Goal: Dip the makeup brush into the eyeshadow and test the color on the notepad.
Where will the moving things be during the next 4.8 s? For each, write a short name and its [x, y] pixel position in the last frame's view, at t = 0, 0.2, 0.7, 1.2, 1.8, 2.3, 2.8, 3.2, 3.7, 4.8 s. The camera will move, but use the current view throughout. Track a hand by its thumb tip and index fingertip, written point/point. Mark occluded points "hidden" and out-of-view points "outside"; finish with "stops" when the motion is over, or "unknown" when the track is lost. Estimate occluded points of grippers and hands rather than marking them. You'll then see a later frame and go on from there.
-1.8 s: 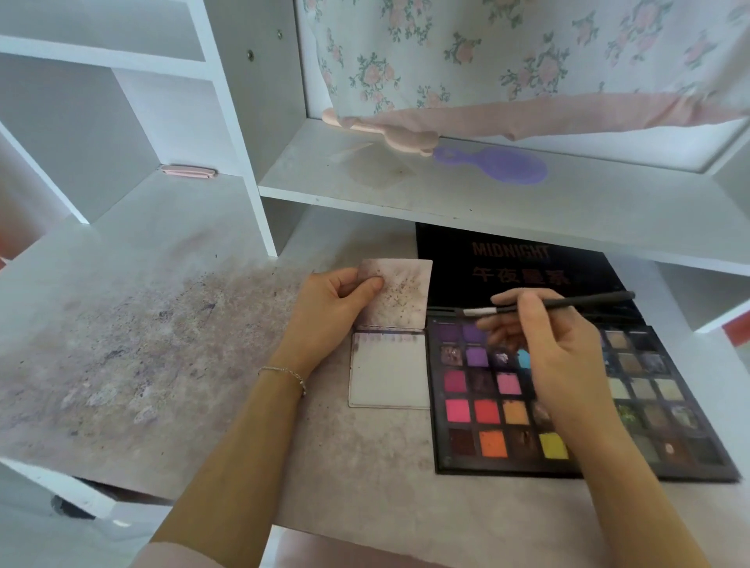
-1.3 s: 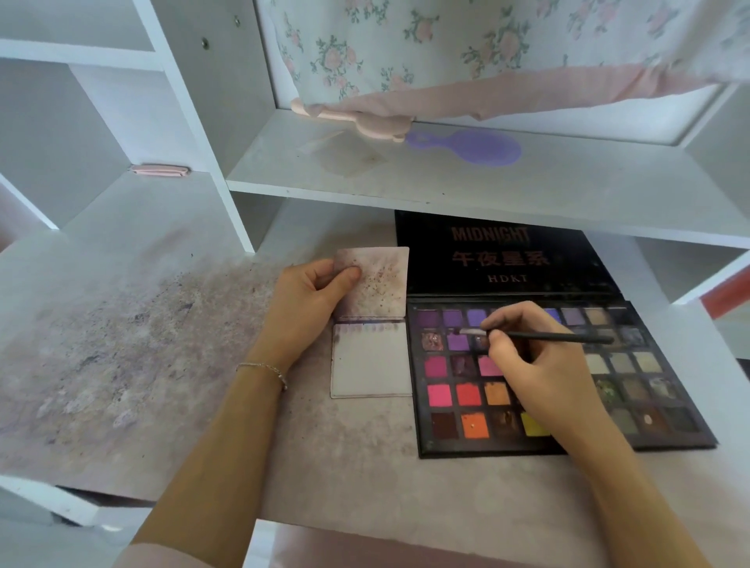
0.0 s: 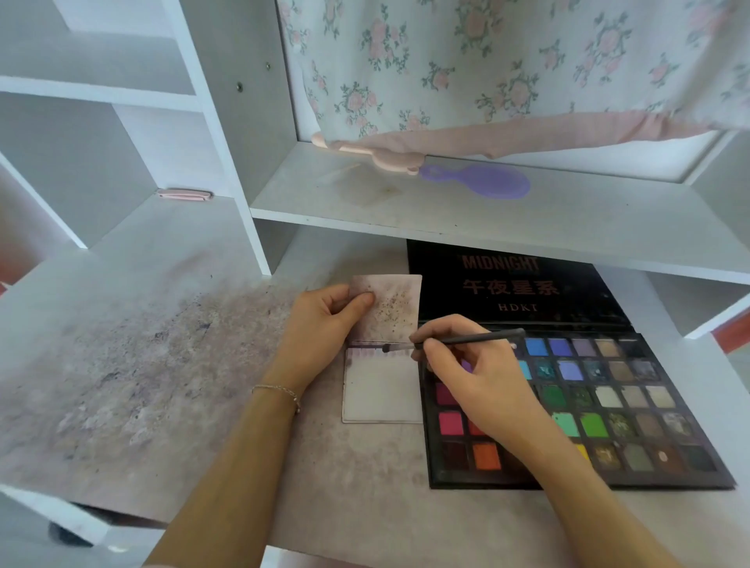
black-handled makeup brush: [454, 340] [427, 338] [414, 345] [411, 349] [411, 346] [410, 345] [442, 330] [555, 318] [576, 350] [567, 352]
right hand: [418, 341]/[406, 339] [398, 337]/[394, 336] [385, 348]/[383, 350] [384, 352]/[382, 352] [385, 350]/[383, 352] [385, 350]/[382, 350] [410, 329]/[395, 327] [509, 320]/[500, 320] [534, 350]/[525, 352] [520, 354]/[513, 361]

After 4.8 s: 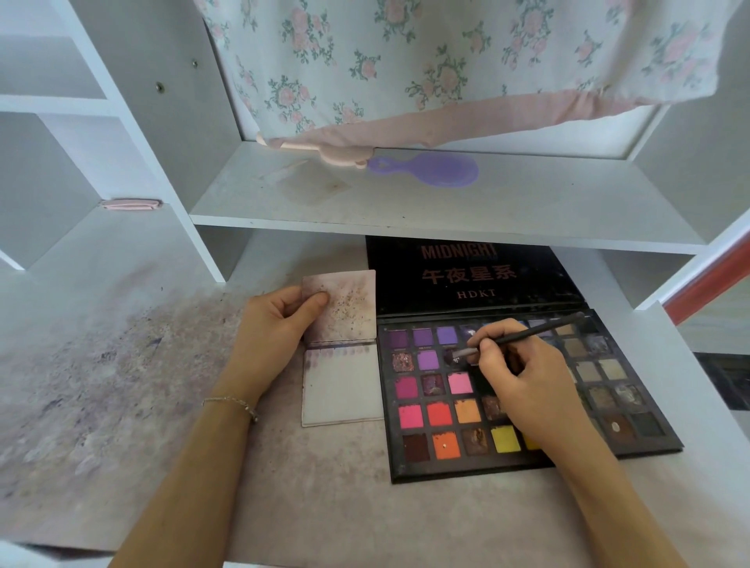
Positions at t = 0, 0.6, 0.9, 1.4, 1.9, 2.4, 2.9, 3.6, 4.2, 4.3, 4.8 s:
black-handled makeup brush: [518, 335] [450, 336] [380, 336] [371, 345] [371, 347] [371, 346] [397, 332] [587, 338] [552, 343] [542, 346] [516, 329]
right hand: [475, 340]/[467, 349] [414, 342]/[408, 350] [346, 343]/[350, 345] [340, 351]/[341, 354] [341, 351]/[341, 356] [342, 350]/[342, 355] [361, 332]/[354, 333] [534, 334]/[531, 333] [505, 347]/[503, 346] [498, 350]/[494, 351] [472, 333]/[474, 327]

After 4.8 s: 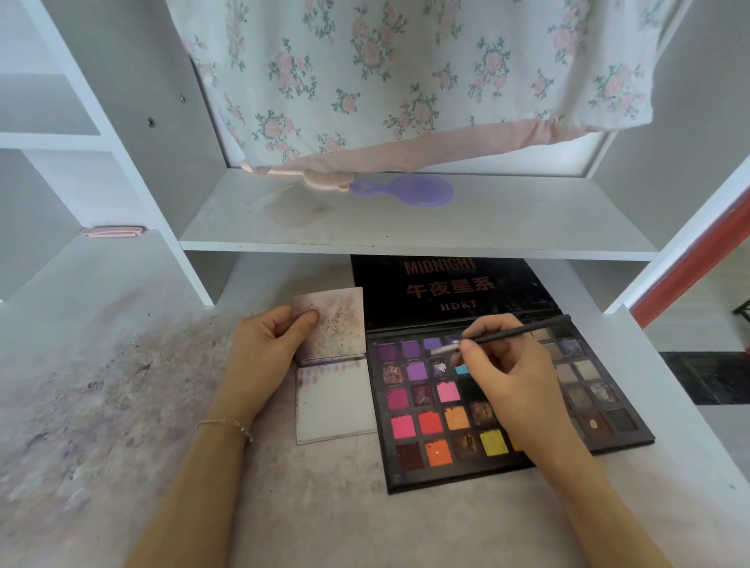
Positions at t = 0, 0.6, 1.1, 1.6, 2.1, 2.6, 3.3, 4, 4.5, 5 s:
black-handled makeup brush: [497, 336] [375, 362] [373, 368] [374, 368] [375, 368] [406, 351] [569, 345] [543, 341] [545, 342] [468, 341]
right hand: [456, 342]/[458, 337] [349, 363]/[352, 369] [347, 366]/[350, 371] [349, 367]/[352, 372] [348, 370]/[349, 373] [382, 345]/[358, 338] [521, 339]/[512, 337] [506, 344]/[502, 356] [505, 346]/[501, 354] [428, 347]/[432, 349]

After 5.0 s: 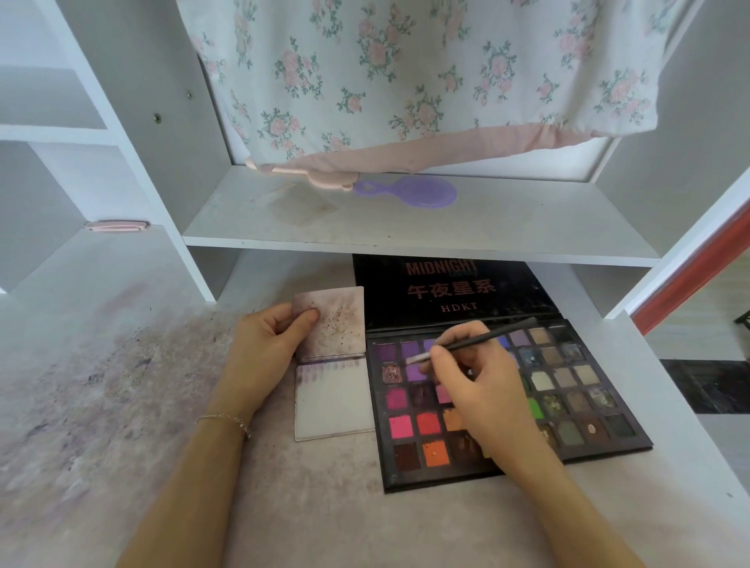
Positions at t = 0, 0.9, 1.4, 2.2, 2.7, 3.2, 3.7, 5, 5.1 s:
black-handled makeup brush: [468, 342] [376, 363] [376, 362] [377, 360] [464, 337] [592, 342] [573, 344] [386, 356] [386, 355]
right hand: [427, 347]/[432, 350] [348, 363]/[346, 370] [349, 363]/[348, 368] [351, 360]/[349, 367] [430, 336]/[415, 330] [553, 339]/[547, 344] [534, 344]/[532, 352] [355, 356]/[354, 361] [355, 356]/[355, 361]

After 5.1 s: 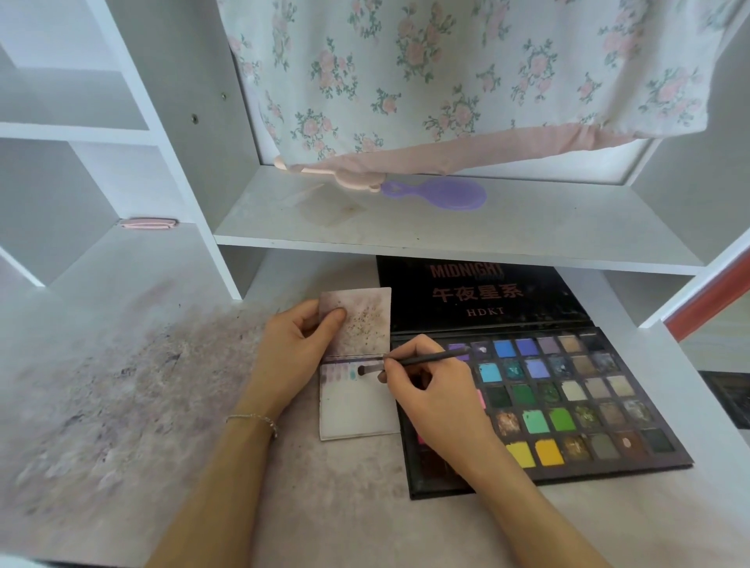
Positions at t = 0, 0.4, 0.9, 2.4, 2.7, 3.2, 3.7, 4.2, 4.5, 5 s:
black-handled makeup brush: [414, 360] [410, 364] [410, 366] [623, 364] [641, 374] [631, 372] [630, 375] [548, 361] [440, 353] [422, 352]
right hand: [382, 359]/[382, 364] [379, 365]/[380, 369] [379, 365]/[379, 369] [573, 343]/[567, 344] [599, 359]/[593, 355] [587, 359]/[587, 357] [586, 363]/[586, 361] [503, 356]/[507, 356] [410, 350]/[406, 355] [395, 352]/[393, 356]

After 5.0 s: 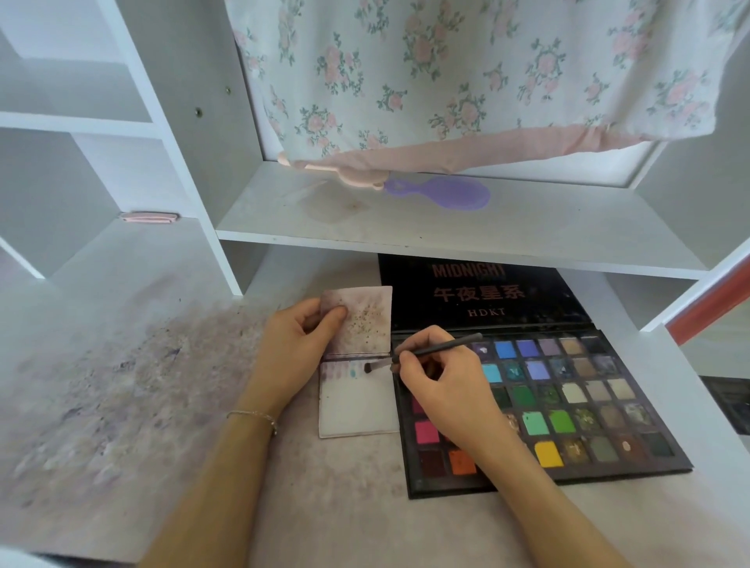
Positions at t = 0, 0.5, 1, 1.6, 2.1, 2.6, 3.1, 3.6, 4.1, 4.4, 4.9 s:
black-handled makeup brush: [423, 351] [420, 353] [420, 354] [420, 354] [502, 337] [663, 386] [655, 390] [666, 389] [476, 361] [428, 358] [426, 364]
right hand: [396, 351]/[393, 355] [393, 355]/[392, 360] [393, 355]/[392, 362] [394, 354]/[396, 362] [476, 331]/[458, 325] [624, 366]/[617, 355] [618, 373]/[617, 372] [618, 369]/[615, 369] [441, 354]/[440, 358] [406, 355]/[404, 360] [399, 364]/[400, 371]

